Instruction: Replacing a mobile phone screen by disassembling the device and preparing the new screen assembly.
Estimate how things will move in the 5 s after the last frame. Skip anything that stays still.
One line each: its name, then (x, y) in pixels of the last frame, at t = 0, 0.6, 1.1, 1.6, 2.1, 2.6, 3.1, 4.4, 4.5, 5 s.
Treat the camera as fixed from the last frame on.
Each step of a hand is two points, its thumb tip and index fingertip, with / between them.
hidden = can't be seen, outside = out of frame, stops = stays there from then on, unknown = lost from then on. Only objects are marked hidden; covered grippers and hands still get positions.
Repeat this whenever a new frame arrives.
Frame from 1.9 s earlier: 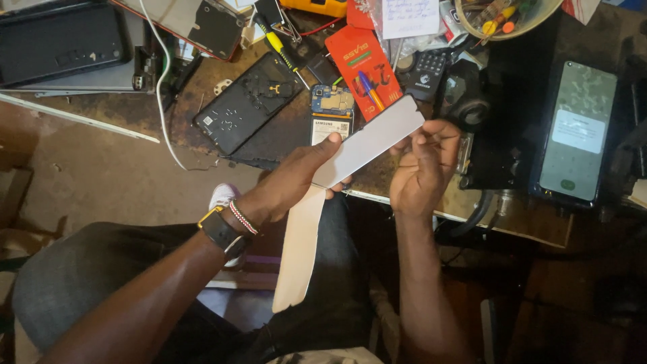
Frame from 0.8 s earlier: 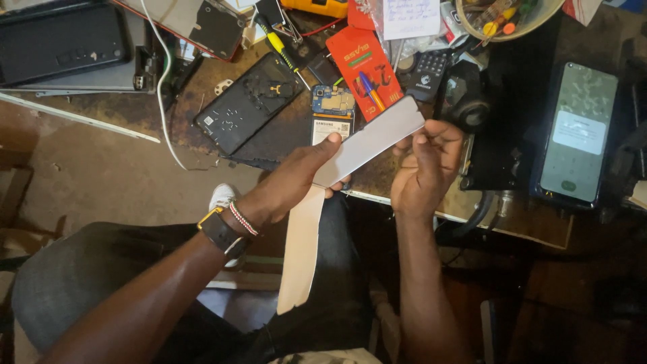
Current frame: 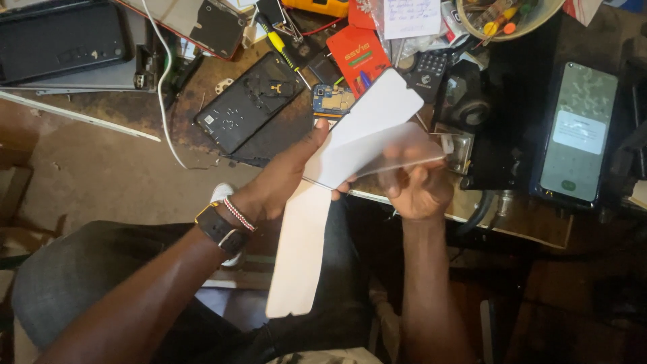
replacement screen assembly with orange flex cable: (362, 129) (359, 124) (348, 108) (334, 95) (324, 86) (326, 83) (340, 96) (371, 97) (356, 91) (325, 88)
left hand: (335, 119)/(359, 165) (321, 124)/(354, 150) (304, 123)/(349, 139) (282, 104)/(350, 131) (271, 99)/(347, 134) (271, 97)/(349, 124) (269, 92)/(339, 114) (335, 130)/(368, 128) (321, 136)/(361, 123) (286, 121)/(334, 103)
right hand: (421, 167)/(416, 153) (393, 207)/(379, 180) (368, 216)/(360, 204) (353, 237)/(347, 223) (347, 237)/(337, 223) (384, 189)/(380, 181) (396, 162)/(386, 153) (390, 175)/(387, 157) (390, 177)/(383, 160) (350, 189)/(353, 177)

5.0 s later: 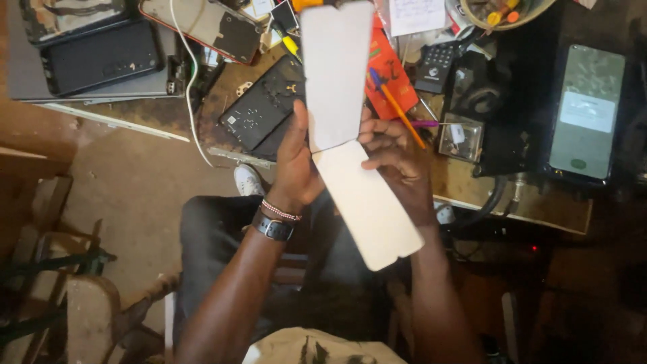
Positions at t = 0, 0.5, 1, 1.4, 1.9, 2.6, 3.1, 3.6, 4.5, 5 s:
replacement screen assembly with orange flex cable: (337, 81) (375, 136) (370, 158) (398, 166) (428, 138) (423, 138) (422, 139) (406, 144) (381, 154) (379, 155)
opened phone body with battery: (350, 120) (350, 120) (350, 120) (350, 120) (350, 120) (364, 126) (361, 130) (331, 134) (338, 120) (330, 110)
left hand: (302, 113)/(345, 94) (335, 147)/(366, 144) (344, 166)/(354, 172) (370, 166)/(386, 164) (333, 141)/(327, 141) (372, 148)/(335, 105) (368, 145)/(345, 104) (326, 135)/(307, 94) (288, 122)/(328, 107) (281, 114)/(300, 84)
right hand: (362, 172)/(365, 162) (373, 172)/(391, 148) (380, 159)/(384, 134) (412, 197)/(376, 136) (447, 151)/(416, 115) (429, 149)/(412, 118) (429, 148)/(412, 116) (408, 154)/(407, 117) (378, 180)/(383, 124) (375, 188)/(378, 127)

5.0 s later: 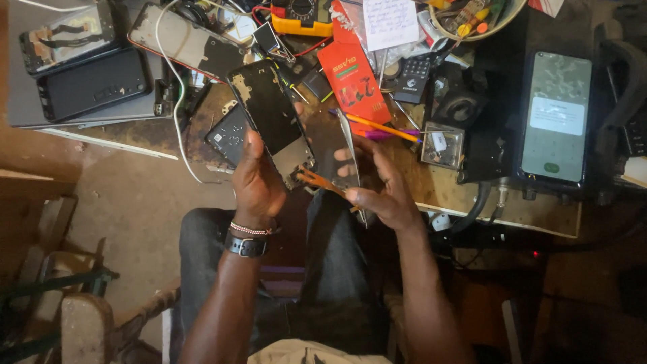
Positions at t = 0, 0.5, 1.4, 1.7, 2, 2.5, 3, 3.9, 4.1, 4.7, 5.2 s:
opened phone body with battery: (273, 125) (271, 124) (279, 129) (286, 133) (299, 137) (310, 146) (319, 153) (322, 157) (324, 158) (332, 157) (339, 160)
left hand: (253, 130)/(272, 101) (255, 133)/(256, 96) (271, 148)/(262, 107) (282, 150)/(270, 103) (298, 158)/(281, 105) (314, 170)/(293, 112) (324, 183)/(298, 117) (334, 193)/(298, 121) (335, 193)/(298, 118) (343, 188)/(315, 112) (350, 185)/(323, 113)
right hand: (349, 197)/(353, 138) (351, 195)/(353, 137) (338, 201)/(348, 137) (334, 203)/(343, 137) (338, 201)/(346, 135) (351, 198)/(361, 132) (355, 197)/(363, 134) (346, 199)/(361, 131) (339, 199)/(358, 129) stops

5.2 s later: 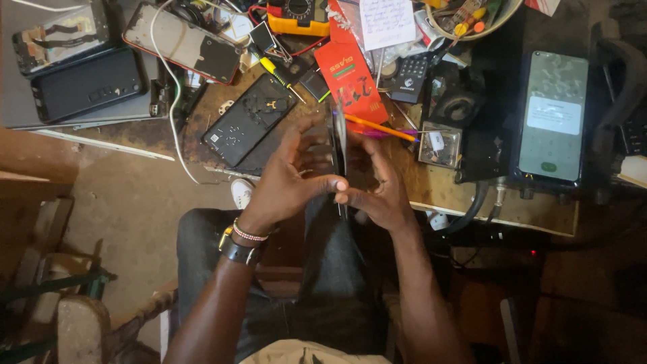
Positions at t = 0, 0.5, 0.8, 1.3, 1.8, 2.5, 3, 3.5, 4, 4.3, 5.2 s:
replacement screen assembly with orange flex cable: (343, 162) (329, 169) (320, 169) (327, 168) (339, 159) stops
opened phone body with battery: (336, 160) (324, 169) (313, 169) (325, 170) (338, 161) stops
left hand: (347, 184)/(320, 112) (339, 184)/(322, 122) (329, 182)/(326, 133) (316, 162)/(330, 154) (293, 143)/(305, 154) (339, 169)/(311, 167) (336, 169)/(307, 168) (334, 169)/(308, 168) (328, 166)/(309, 167) (313, 159)/(306, 166) (310, 160)/(307, 165)
right hand: (336, 196)/(353, 133) (326, 209)/(339, 156) (328, 187)/(330, 160) (333, 172)/(337, 154) (350, 154)/(349, 147) (350, 150)/(352, 144) (346, 152)/(349, 145) (341, 153)/(345, 146) stops

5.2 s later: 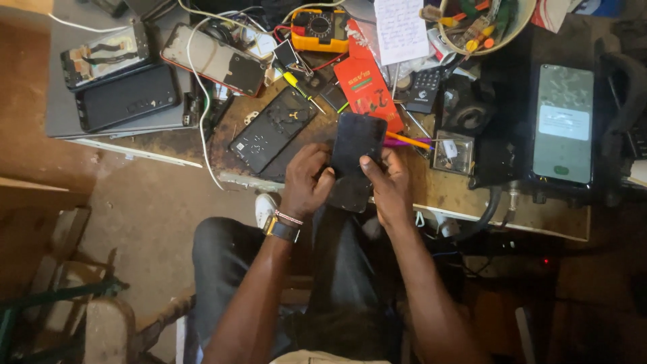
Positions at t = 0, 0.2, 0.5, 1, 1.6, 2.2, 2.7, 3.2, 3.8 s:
left hand: (332, 165)/(329, 169) (334, 166)/(329, 170) (335, 164)/(328, 170) (342, 165)/(326, 171) (342, 165)/(325, 173) (336, 163)/(325, 173) (346, 168)/(324, 176) (341, 165)/(326, 173) (340, 165)/(324, 175)

